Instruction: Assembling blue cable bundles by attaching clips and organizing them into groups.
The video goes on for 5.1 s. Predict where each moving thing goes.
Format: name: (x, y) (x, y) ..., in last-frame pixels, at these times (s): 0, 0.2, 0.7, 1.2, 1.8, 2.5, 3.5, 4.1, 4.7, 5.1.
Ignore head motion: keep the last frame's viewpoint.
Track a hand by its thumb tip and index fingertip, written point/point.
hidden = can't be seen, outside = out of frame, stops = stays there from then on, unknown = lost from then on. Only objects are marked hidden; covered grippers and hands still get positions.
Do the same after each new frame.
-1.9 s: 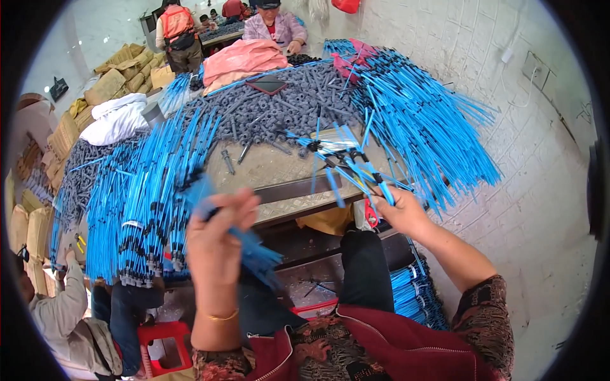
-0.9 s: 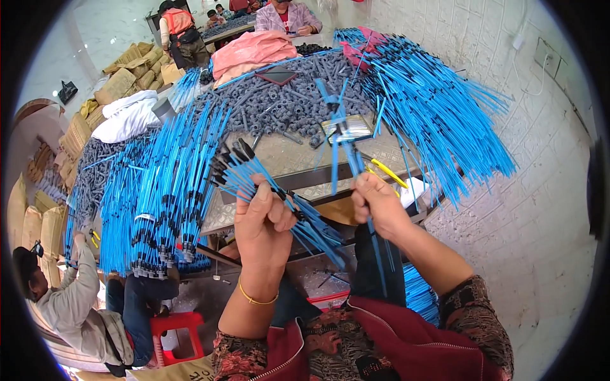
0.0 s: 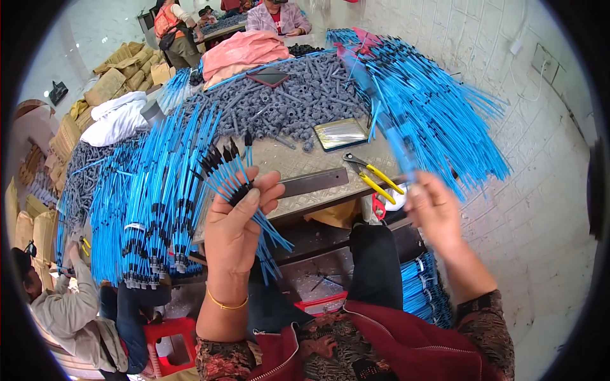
bundle of blue ribs with black tips: (240, 195) (247, 185) (258, 191) (256, 197) (269, 217) (254, 274) (256, 304) (264, 216) (270, 214) (273, 206)
small bunch of blue ribs with black joints: (391, 129) (329, 173) (318, 193) (342, 188) (464, 56) hidden hidden hidden hidden hidden
left hand: (256, 191)/(258, 171) (268, 178)/(258, 161) (287, 186)/(269, 165) (277, 198)/(267, 182) (285, 222)/(295, 209) (253, 269)/(281, 281) (259, 310)/(284, 323) (274, 239)/(284, 222) (280, 226)/(286, 215) (285, 212)/(288, 198)
right hand: (414, 189)/(408, 178) (356, 214)/(350, 203) (345, 230)/(339, 218) (361, 227)/(349, 223) (470, 72)/(463, 80) (305, 285)/(273, 230) (307, 294)/(261, 254) (314, 144)/(315, 134) (340, 139)/(344, 137) (326, 126)/(328, 127)

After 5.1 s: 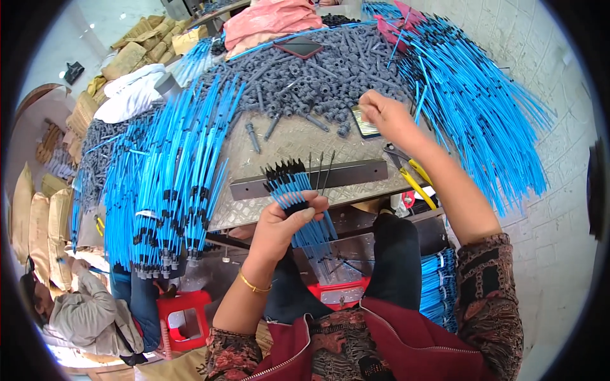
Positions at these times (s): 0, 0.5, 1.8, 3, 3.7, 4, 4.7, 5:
bundle of blue ribs with black tips: (297, 204) (297, 206) (302, 206) (305, 210) (306, 220) (308, 227) (301, 207) (302, 206)
thin metal wire: (356, 108) (308, 189) (305, 191) (302, 195) hidden hidden (283, 184) (272, 193)
left hand: (310, 212)/(315, 194) (309, 212)/(314, 197) (314, 218)/(322, 205) (317, 223)/(324, 212) (315, 219)/(320, 214) (316, 219)/(320, 213) (313, 220)/(320, 208) (315, 217)/(321, 206)
right hand: (364, 109)/(366, 110) (326, 194)/(317, 184) (325, 196)/(316, 189) (317, 205)/(318, 195) (304, 209)/(300, 199) (297, 209)/(297, 201) (380, 117)/(380, 115) (367, 113)/(369, 111)

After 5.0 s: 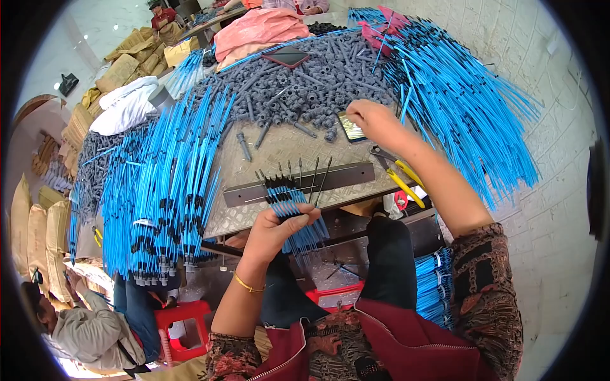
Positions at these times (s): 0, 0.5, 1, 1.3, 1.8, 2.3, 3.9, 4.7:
thin metal wire: (343, 115) (304, 189) (297, 189) (301, 192) (305, 200) (304, 202) (299, 208) (293, 211)
right hand: (350, 118)/(352, 116) (330, 195)/(318, 185) (327, 200)/(315, 187) (328, 204)/(315, 191) (320, 204)/(314, 194) (322, 204)/(313, 196) (318, 198)/(297, 179) (317, 203)/(300, 188)

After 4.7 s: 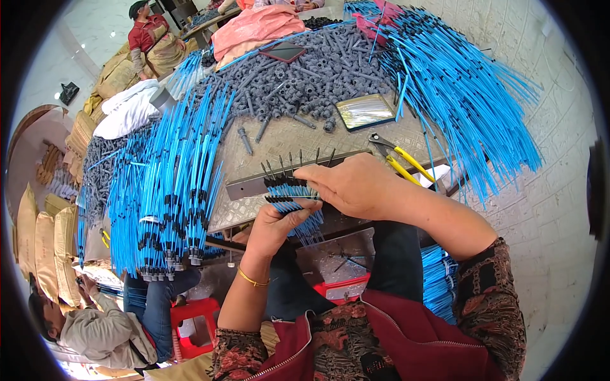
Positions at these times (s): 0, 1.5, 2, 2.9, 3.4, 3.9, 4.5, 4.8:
thin metal wire: (294, 197) (289, 199) (291, 201) (300, 205) (300, 208) (304, 211) hidden hidden
right hand: (317, 188)/(300, 174) (312, 195)/(294, 173) (308, 194)/(292, 175) (297, 185)/(289, 178) (294, 187)/(288, 179) (285, 191)/(282, 182) (274, 189)/(275, 185) (272, 183)/(269, 177)

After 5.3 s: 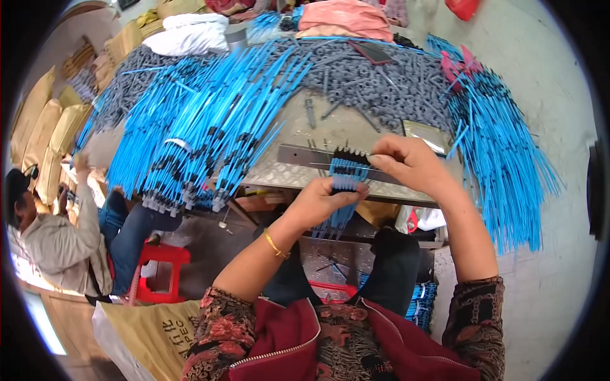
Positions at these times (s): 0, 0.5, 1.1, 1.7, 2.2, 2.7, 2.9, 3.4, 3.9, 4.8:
thin metal wire: (343, 160) (342, 161) (335, 171) (338, 166) (338, 166) (338, 165) (339, 165) (342, 165) stops
thin metal wire: hidden hidden hidden hidden hidden (420, 132) (400, 154) (391, 157) (385, 154) (383, 154)
right hand: (375, 160)/(378, 157) (385, 157)/(386, 153) (426, 139)/(425, 137) (426, 141)/(428, 139) (427, 139)/(428, 137) (424, 142)/(423, 138) (409, 161)/(406, 155) (401, 165)/(396, 160) (397, 161)/(391, 156) (394, 161)/(390, 156)

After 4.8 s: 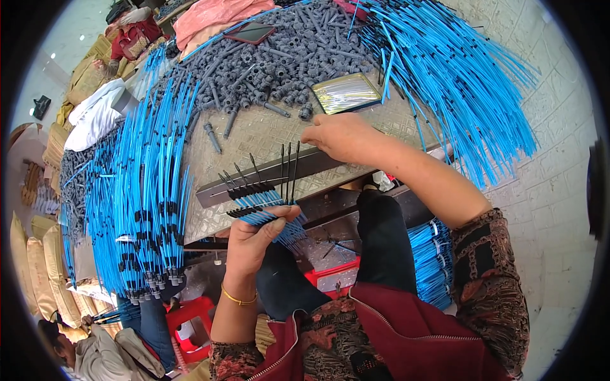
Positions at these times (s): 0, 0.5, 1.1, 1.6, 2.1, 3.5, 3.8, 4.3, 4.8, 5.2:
bundle of blue ribs with black tips: (264, 210) (264, 211) (265, 210) (266, 209) (260, 209) (253, 210) (248, 212) (244, 213) stops
thin metal wire: (251, 188) (248, 188) (250, 187) (252, 187) (247, 188) (234, 188) (231, 193) (228, 196) stops
thin metal wire: (254, 208) (253, 209) (255, 209) (260, 208) (255, 207) (237, 207) (235, 215) (232, 217) stops
thin metal wire: (298, 142) (314, 141) (306, 140) (291, 142) (271, 149) (247, 157) (241, 161) (235, 165) (229, 165) (223, 168)
left hand: (281, 223)/(287, 209) (280, 224)/(285, 210) (280, 224)/(287, 210) (284, 224)/(289, 211) (277, 226)/(285, 215) (267, 227)/(274, 217) (266, 232)/(271, 222) (261, 235)/(266, 224) stops
right hand: (314, 143)/(309, 139) (329, 142)/(323, 138) (321, 142)/(316, 139) (307, 144)/(301, 140) (284, 151)/(281, 146) (255, 155)/(250, 155) (248, 160)/(246, 160) (243, 164)/(238, 163) (237, 167)/(230, 165) (229, 169)/(226, 166)

